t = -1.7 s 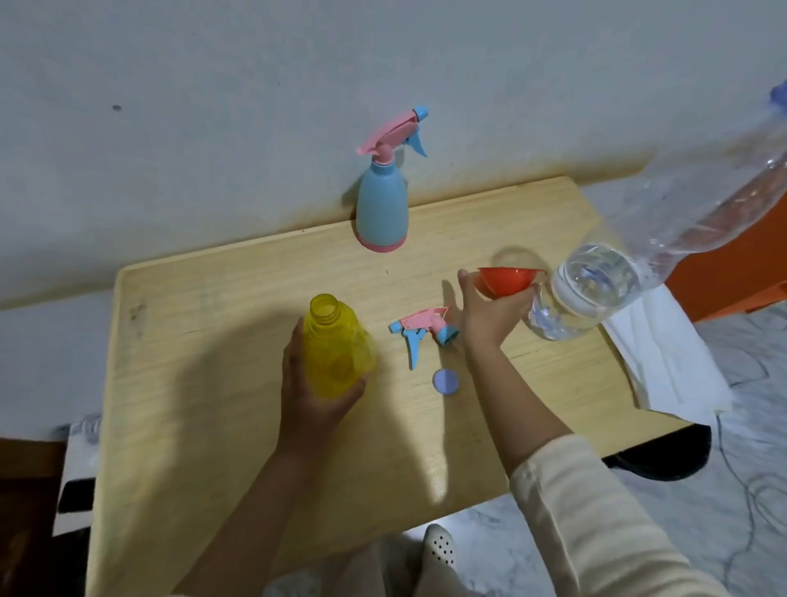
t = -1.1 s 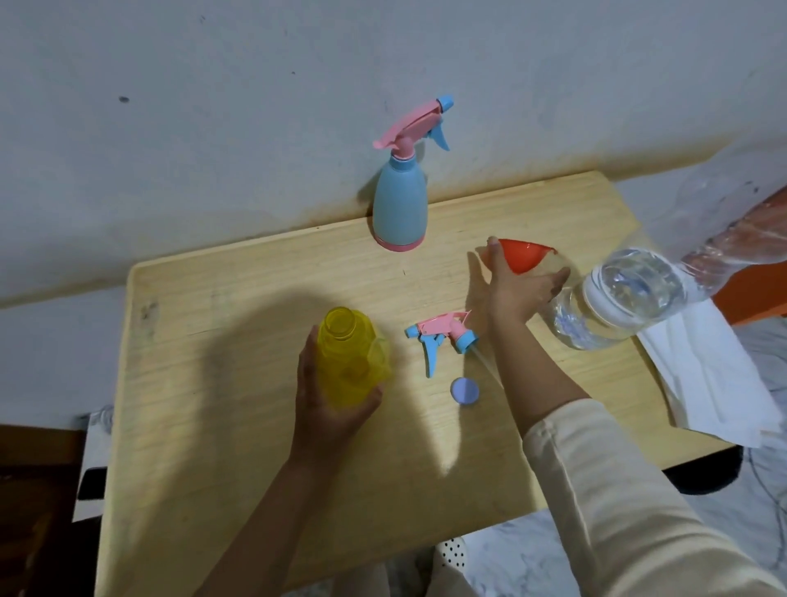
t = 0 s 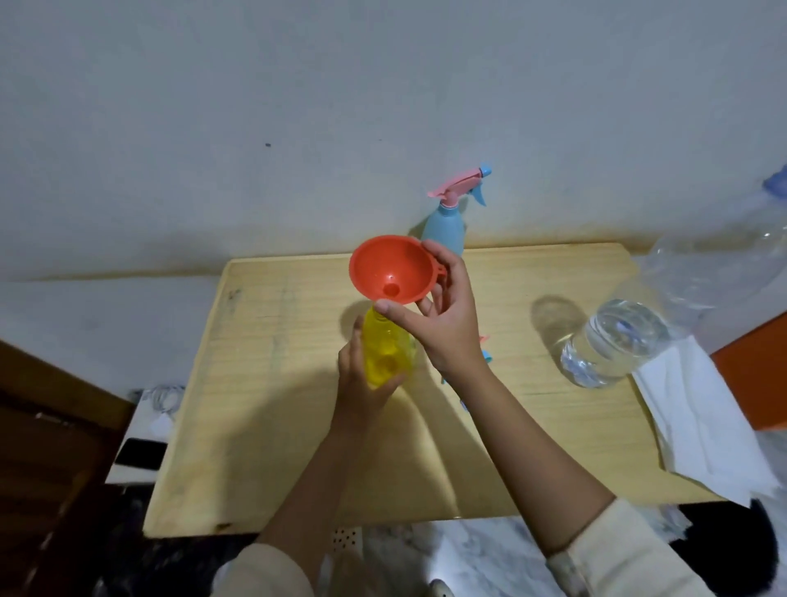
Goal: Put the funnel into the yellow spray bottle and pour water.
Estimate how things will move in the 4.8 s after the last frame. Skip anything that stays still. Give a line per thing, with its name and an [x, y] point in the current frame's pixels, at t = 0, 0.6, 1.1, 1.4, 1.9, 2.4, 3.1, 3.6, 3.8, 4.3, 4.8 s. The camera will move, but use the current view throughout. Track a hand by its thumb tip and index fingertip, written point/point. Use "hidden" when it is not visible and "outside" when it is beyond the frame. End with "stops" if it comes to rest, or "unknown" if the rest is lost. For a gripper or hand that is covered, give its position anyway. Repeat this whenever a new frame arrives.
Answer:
red plastic funnel: [392, 271] [386, 285] stops
clear plastic water bottle: [680, 286] [680, 286] [680, 286] [680, 286] [645, 256] [566, 307] [579, 332] [581, 338] [583, 335] [593, 330] [598, 323]
left hand: [407, 369]/[361, 316] [398, 369]/[365, 320] [571, 362]/[549, 318] outside/[711, 186] [725, 250]/[646, 186] [570, 259]/[482, 235] [499, 306]/[447, 298] [491, 318]/[442, 312] [488, 319]/[440, 314] [489, 309]/[444, 302] [483, 306]/[439, 303]
right hand: [378, 310]/[419, 248] [364, 318]/[412, 252] [574, 381]/[628, 341] [614, 349]/[713, 305] [615, 342]/[682, 278] [596, 383]/[610, 281] [633, 387]/[603, 290] [645, 387]/[603, 294] [643, 387]/[601, 294] [660, 376]/[609, 285] [669, 370]/[609, 279]

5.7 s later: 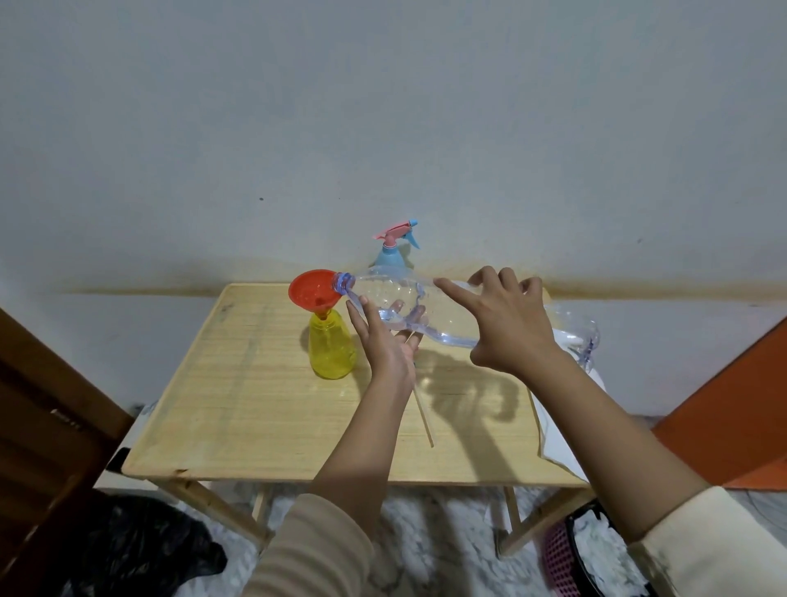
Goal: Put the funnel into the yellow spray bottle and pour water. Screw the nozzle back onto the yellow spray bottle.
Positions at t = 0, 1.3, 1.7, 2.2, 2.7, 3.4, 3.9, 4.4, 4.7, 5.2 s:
red plastic funnel: [315, 292] [315, 292] [315, 292] [315, 292] [320, 289] [339, 266] [434, 339] [430, 339] [449, 350] [449, 350]
pink and blue spray nozzle: [394, 356] [394, 356] [394, 356] [394, 356] [394, 356] [394, 356] [394, 356] [394, 356] [394, 355] [398, 283]
clear plastic water bottle: [450, 315] [530, 295] [524, 297] stops
left hand: [372, 295]/[353, 295] [559, 287]/[533, 232] [538, 289]/[510, 243] [376, 358]/[363, 339] [339, 337]/[326, 310] stops
right hand: [481, 338]/[439, 275] [489, 339]/[543, 300] [497, 346]/[546, 304] [423, 360]/[437, 339] [289, 303]/[347, 261] [314, 278]/[353, 249] [410, 346]/[452, 317] [416, 336]/[442, 313] [402, 360]/[411, 357] [398, 290]/[404, 287]

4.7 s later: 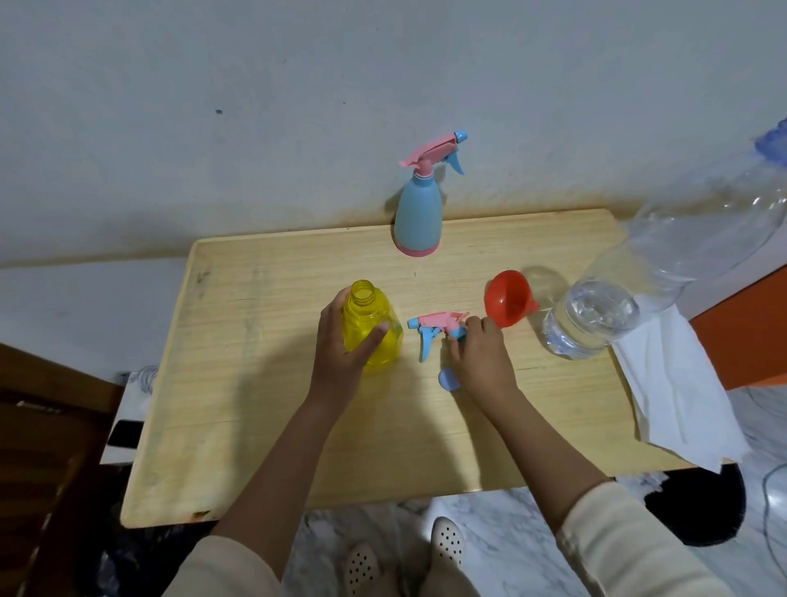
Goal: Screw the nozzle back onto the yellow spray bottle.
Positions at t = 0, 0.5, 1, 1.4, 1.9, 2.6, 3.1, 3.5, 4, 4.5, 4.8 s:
yellow spray bottle: [370, 324] [372, 326] [372, 325] [373, 325] [383, 322] [389, 284] [372, 284] [365, 288] [363, 282] [359, 280] [364, 295]
pink and blue spray nozzle: [439, 325] [457, 240] [437, 139] [371, 220] [383, 264] [432, 162] [426, 154] [397, 149] [387, 131] [423, 137] [410, 142]
left hand: [384, 323]/[354, 289] [383, 325]/[360, 288] [385, 327]/[362, 288] [384, 326]/[359, 288] [409, 333]/[369, 293] [409, 315]/[359, 230] [397, 322]/[336, 225] [392, 323]/[326, 226] [385, 317]/[320, 223] [399, 331]/[320, 222] [382, 354]/[354, 251]
right hand: [455, 334]/[464, 328] [465, 255]/[471, 249] [423, 174]/[444, 144] [368, 239]/[381, 217] [375, 281]/[378, 264] [367, 192]/[391, 185] [363, 169]/[352, 169] [327, 188]/[354, 173] [313, 191]/[369, 173] [364, 177]/[381, 169] [372, 187]/[366, 188]

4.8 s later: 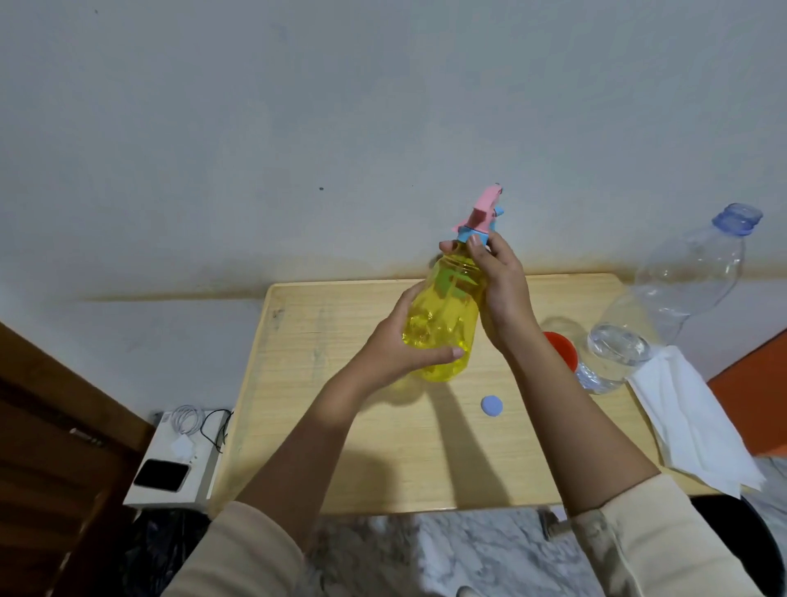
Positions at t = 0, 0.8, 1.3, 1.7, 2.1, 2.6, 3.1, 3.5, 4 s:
yellow spray bottle: [444, 315] [440, 316] [399, 364] [410, 435] [415, 511] [388, 536] [375, 528] [372, 363] [386, 282]
pink and blue spray nozzle: [483, 212] [471, 222] [392, 263] [418, 321] [394, 386] [356, 403] [343, 401] [387, 279] [394, 225]
left hand: [465, 352]/[438, 283] [473, 350]/[409, 286] [432, 413]/[366, 339] [432, 470]/[386, 409] [345, 483]/[320, 464] [306, 482]/[290, 488] [303, 467]/[285, 473] [378, 390]/[362, 341] [398, 289]/[387, 254]
right hand: [463, 238]/[456, 239] [452, 237]/[439, 254] [383, 288]/[418, 261] [397, 335]/[395, 336] [388, 407]/[383, 414] [348, 418]/[337, 415] [337, 423]/[333, 424] [359, 291]/[380, 267] [380, 240]/[402, 216]

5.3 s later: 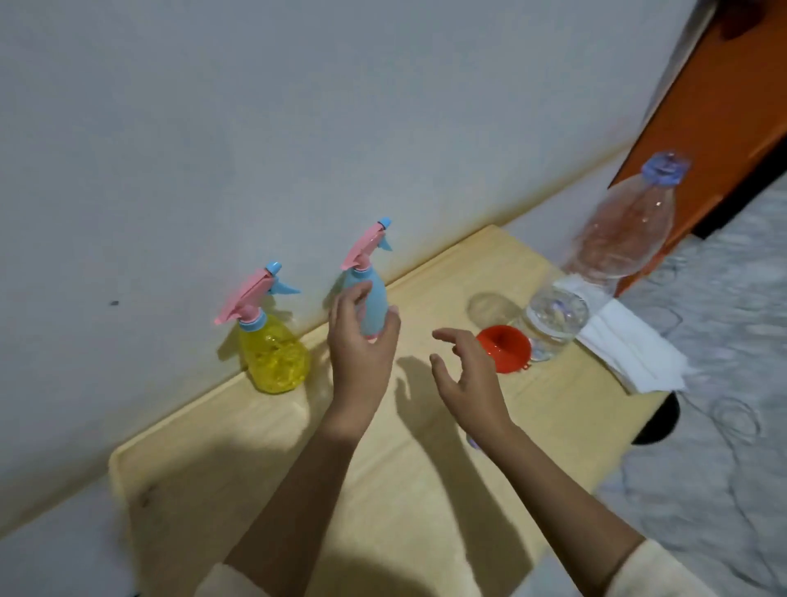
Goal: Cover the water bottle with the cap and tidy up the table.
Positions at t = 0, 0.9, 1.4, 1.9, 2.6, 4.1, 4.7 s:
red plastic funnel: [505, 348] [505, 348] [505, 348] [505, 348] [505, 348] [513, 348] [480, 323]
clear plastic water bottle: [598, 259] [599, 257] [594, 270] [597, 266] [594, 267] [614, 258] [615, 253]
blue bottle cap: [472, 442] [573, 370] [680, 163] [683, 159] [672, 161] [660, 165] [654, 160]
left hand: [400, 306]/[383, 282] [637, 261]/[572, 202] [639, 266]/[574, 204] [632, 266]/[581, 209] [629, 266]/[574, 206] [555, 350]/[494, 318] [511, 334]/[470, 312]
right hand: [437, 359]/[435, 336] [562, 370]/[563, 354] [673, 161]/[677, 131] [637, 164]/[661, 135] [661, 150]/[636, 146] [595, 264]/[639, 198] [588, 258]/[628, 196]

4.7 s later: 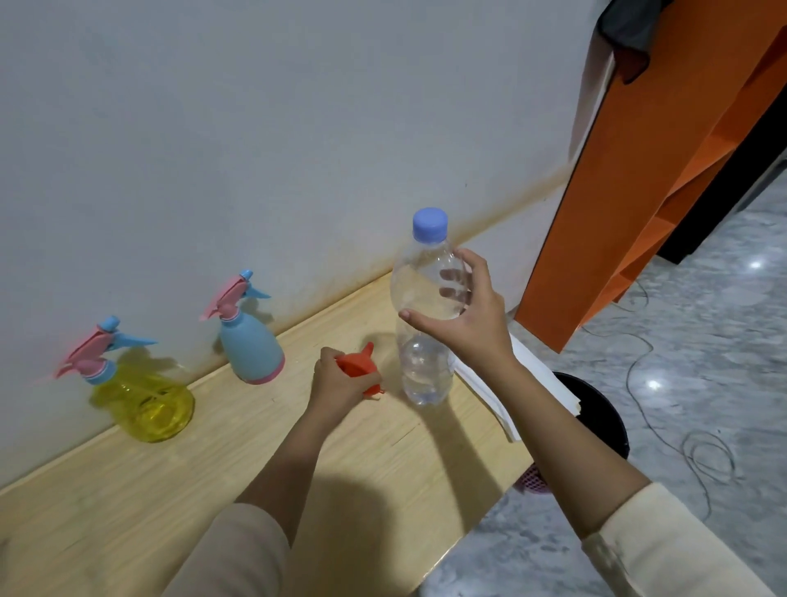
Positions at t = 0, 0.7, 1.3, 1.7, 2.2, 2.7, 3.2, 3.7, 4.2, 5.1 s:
red plastic funnel: [359, 368] [324, 312] [331, 319] [334, 317] [329, 322] stops
clear plastic water bottle: [428, 308] [349, 229] [354, 218] [355, 219] [350, 227] stops
blue bottle cap: [429, 224] [338, 156] [343, 145] [345, 144] [342, 145] [342, 145] [342, 145] [342, 145] [342, 145] hidden
white paper tissue: [545, 382] [545, 382] [545, 382] [545, 382] [545, 382] [487, 411] [497, 401] [416, 288] [409, 424] [419, 396]
left hand: [383, 380]/[349, 357] [351, 322]/[318, 309] [345, 329]/[321, 310] [344, 324]/[320, 306] [457, 322]/[452, 319] [494, 350]/[497, 341] [509, 320]/[510, 323] [430, 273]/[430, 270] [388, 459]/[391, 459] [307, 492]/[264, 463]
right hand: [399, 314]/[447, 251] [324, 231]/[369, 189] [343, 249]/[377, 192] [348, 254]/[371, 217] [498, 297]/[494, 292] [500, 372]/[508, 364] [541, 332]/[539, 334] [467, 266]/[465, 267] [428, 445]/[422, 450] [339, 428]/[389, 381]

